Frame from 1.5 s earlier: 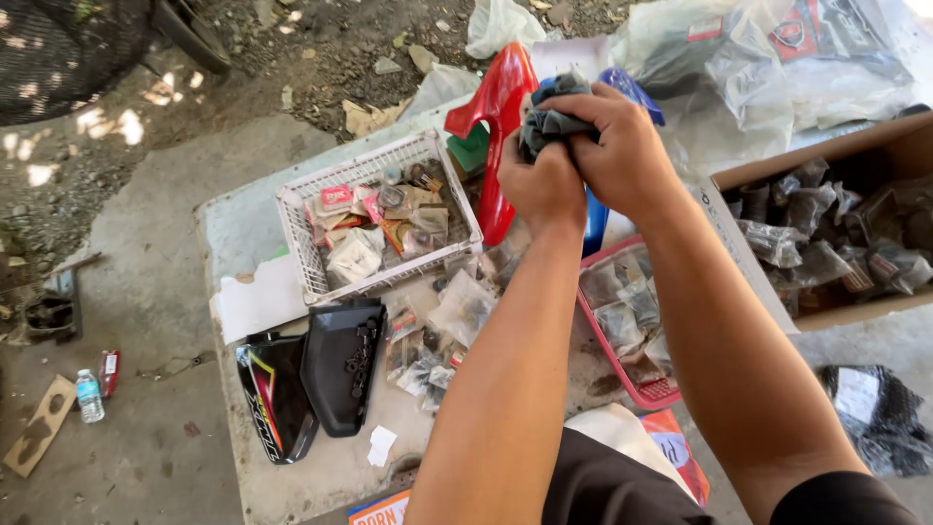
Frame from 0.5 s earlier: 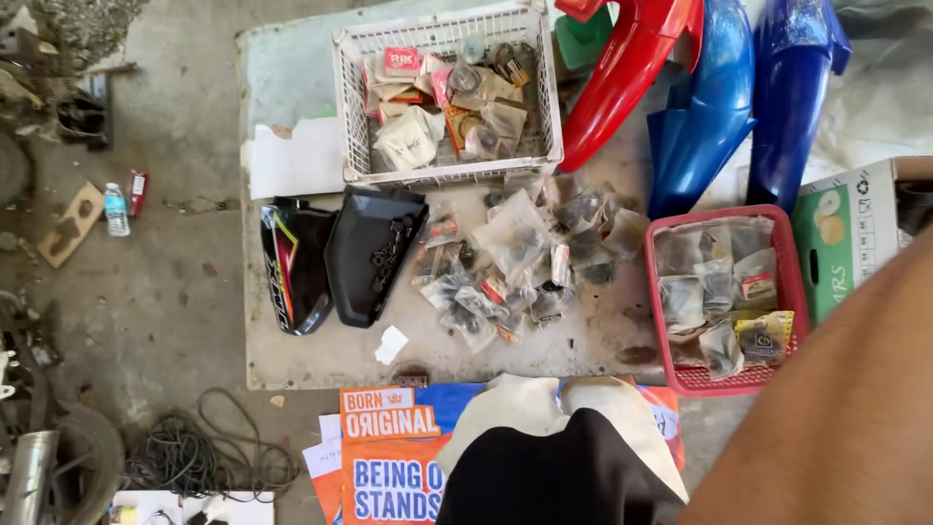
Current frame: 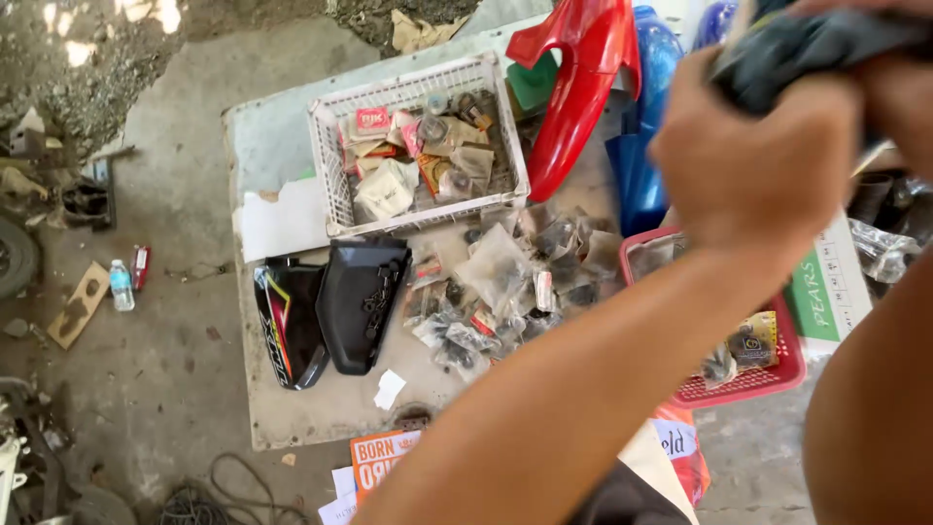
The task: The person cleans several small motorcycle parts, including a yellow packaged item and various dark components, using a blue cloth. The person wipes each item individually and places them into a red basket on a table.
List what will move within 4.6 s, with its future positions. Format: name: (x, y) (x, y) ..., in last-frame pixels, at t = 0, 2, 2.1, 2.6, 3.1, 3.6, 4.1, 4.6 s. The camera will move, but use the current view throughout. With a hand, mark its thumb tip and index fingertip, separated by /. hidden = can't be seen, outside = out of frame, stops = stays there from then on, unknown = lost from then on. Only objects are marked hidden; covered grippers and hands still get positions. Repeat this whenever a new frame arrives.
blue cloth: (809, 51) (565, 200) (567, 191) (565, 258) (608, 280) (546, 312) (593, 283) (505, 306)
clear packet of black rings: hidden hidden hidden (568, 222) (579, 344) (540, 367) (553, 348) (489, 341)
left hand: (809, 80)/(759, 60) (497, 257)/(489, 230) (512, 265)/(503, 239) (586, 310)/(584, 225) (582, 346)/(573, 279) (551, 334)/(553, 287) (552, 340)/(566, 326) (463, 316)/(490, 303)
right hand: (817, 86)/(784, 45) (467, 244)/(455, 224) (521, 251)/(505, 230) (574, 294)/(550, 261) (617, 306)/(593, 271) (576, 329)/(547, 300) (605, 280)/(596, 286) (495, 350)/(486, 317)

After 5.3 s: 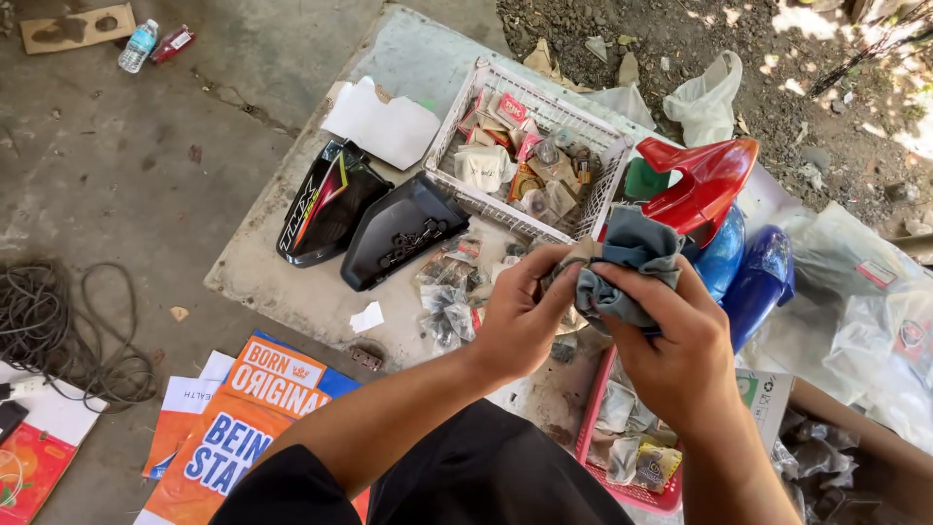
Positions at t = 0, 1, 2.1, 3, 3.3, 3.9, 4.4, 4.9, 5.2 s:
blue cloth: (630, 270) (627, 311) (730, 342) (728, 399) (732, 445) (696, 469) (694, 452) (619, 447) (634, 419)
clear packet of black rings: (571, 284) (581, 348) (646, 355) (710, 353) (721, 380) (688, 422) (683, 412) (632, 428) (632, 428)
left hand: (582, 268)/(600, 264) (591, 312)/(610, 308) (644, 308)/(661, 317) (708, 316)/(704, 308) (737, 371)/(721, 362) (710, 411)/(703, 407) (702, 401)/(698, 396) (606, 396)/(602, 387) (571, 378)/(562, 375)
right hand: (595, 290)/(587, 259) (613, 354)/(609, 314) (697, 356)/(708, 328) (732, 393)/(725, 377) (725, 417)/(723, 414) (689, 452)/(686, 449) (686, 446)/(684, 440) (618, 437)/(620, 437) (640, 407)/(653, 405)

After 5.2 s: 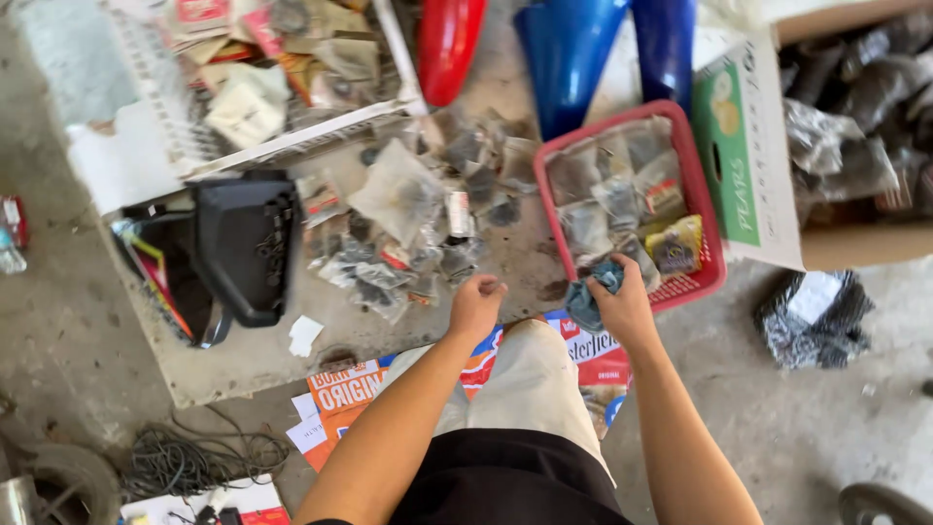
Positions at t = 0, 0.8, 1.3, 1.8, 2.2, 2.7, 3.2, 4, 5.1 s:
blue cloth: (590, 295) (425, 327) (391, 330) (417, 395) outside (380, 503) (439, 428) (369, 514) (462, 497)
dusty packet of dark round parts: (367, 276) (367, 276) (355, 313) (341, 371) (366, 345) (373, 432) (391, 417) (431, 446) (374, 368)
left hand: (506, 290)/(500, 288) (363, 317)/(369, 311) (348, 305)/(350, 301) (286, 398)/(294, 379) (371, 410)/(362, 359) (373, 508)/(346, 450) (385, 479)/(364, 410) (406, 491)/(404, 424) (328, 436)/(283, 367)
right hand: (587, 281)/(607, 257) (390, 302)/(406, 300) (365, 302)/(372, 301) (355, 337)/(353, 317) outside/(305, 511) (372, 477)/(314, 464) (388, 425)/(380, 390) (369, 497)/(350, 488) (455, 513)/(455, 496)

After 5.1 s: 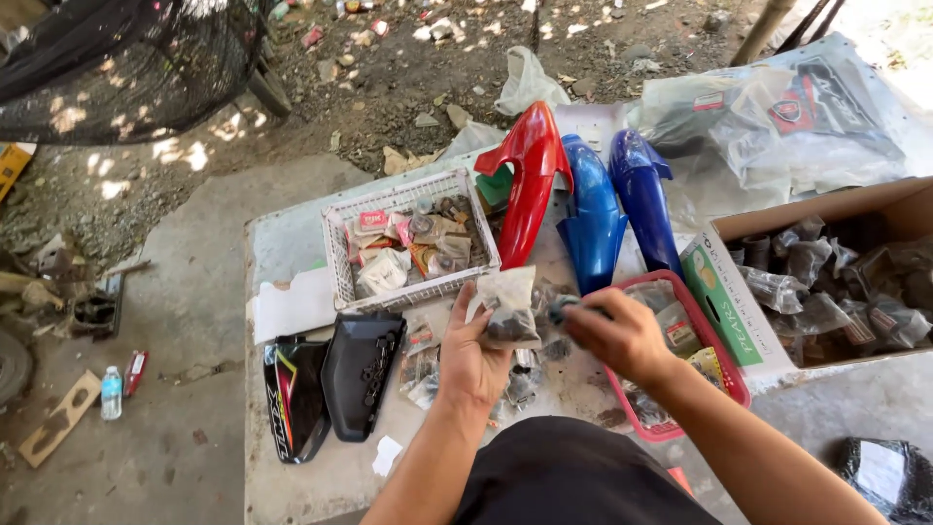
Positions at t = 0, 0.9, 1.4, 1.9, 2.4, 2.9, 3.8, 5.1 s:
blue cloth: (569, 309) (562, 308) (521, 313) (513, 330) (494, 336) (486, 337) (488, 316) (530, 285)
dusty packet of dark round parts: (507, 309) (521, 318) (507, 322) (506, 314) (500, 306) (499, 298) (532, 280) (489, 310)
left hand: (491, 315)/(472, 284) (504, 328)/(510, 303) (495, 329)/(516, 319) (493, 332)/(511, 315) (453, 316)/(479, 293) (444, 310)/(474, 282) (502, 328)/(504, 308) (455, 323)/(489, 304)
right hand: (565, 322)/(564, 314) (566, 291)/(558, 278) (520, 298)/(520, 293) (510, 315)/(504, 301) (487, 355)/(489, 350) (483, 361)/(477, 353) (499, 355)/(488, 313) (526, 268)/(526, 275)

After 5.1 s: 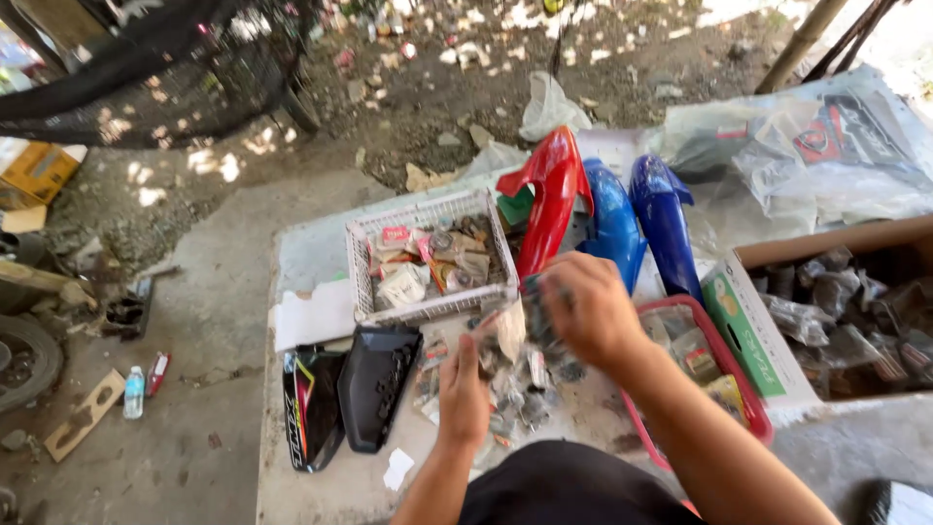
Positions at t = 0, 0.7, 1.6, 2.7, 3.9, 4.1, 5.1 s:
blue cloth: (542, 309) (551, 307) (548, 359) (518, 340) (536, 366) (521, 359) (539, 325)
dusty packet of dark round parts: (501, 332) (514, 358) (507, 341) (529, 313) (538, 326) (520, 392) (522, 382)
left hand: (468, 344)/(501, 327) (472, 350)/(509, 334) (472, 337)/(475, 318) (534, 368)/(530, 337) (540, 384)/(520, 357) (538, 394)/(525, 368) (492, 367)/(518, 355)
right hand: (539, 292)/(539, 300) (556, 289)/(558, 299) (538, 343)/(535, 333) (521, 376)/(511, 338) (556, 391)/(538, 362) (546, 362)/(525, 349) (544, 346)/(528, 326)

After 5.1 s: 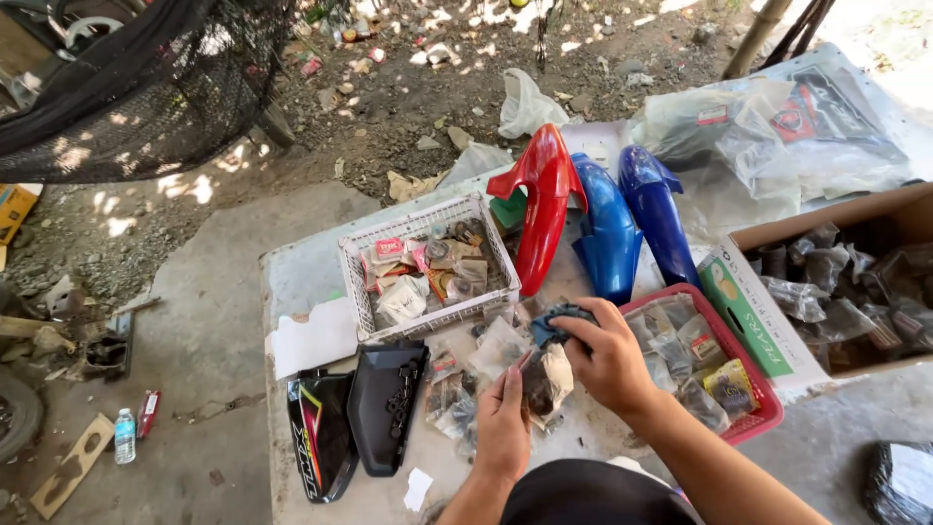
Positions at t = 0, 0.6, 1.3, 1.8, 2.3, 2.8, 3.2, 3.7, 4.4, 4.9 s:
blue cloth: (560, 324) (533, 377) (540, 347) (537, 343) (534, 353) (519, 346) (523, 346) (555, 298) (511, 352) (522, 337)
dusty packet of dark round parts: (545, 382) (554, 331) (542, 333) (540, 372) (562, 328) (547, 312) (537, 318) (536, 362) (518, 328) (525, 376)
left hand: (514, 370)/(537, 354) (508, 365)/(531, 362) (497, 354)/(526, 341) (507, 349)/(528, 343) (509, 350)/(529, 346) (506, 350)/(524, 335) (511, 350)/(518, 327) (522, 366)/(515, 333) (523, 371)/(511, 333) (521, 367)/(506, 331)
right hand: (567, 344)/(549, 326) (555, 382)/(531, 368) (564, 365)/(536, 346) (555, 367)/(531, 351) (554, 379)/(528, 366) (550, 359)/(522, 347) (549, 352)/(525, 331) (566, 319)/(545, 299) (539, 363)/(519, 351) (541, 343)/(528, 310)

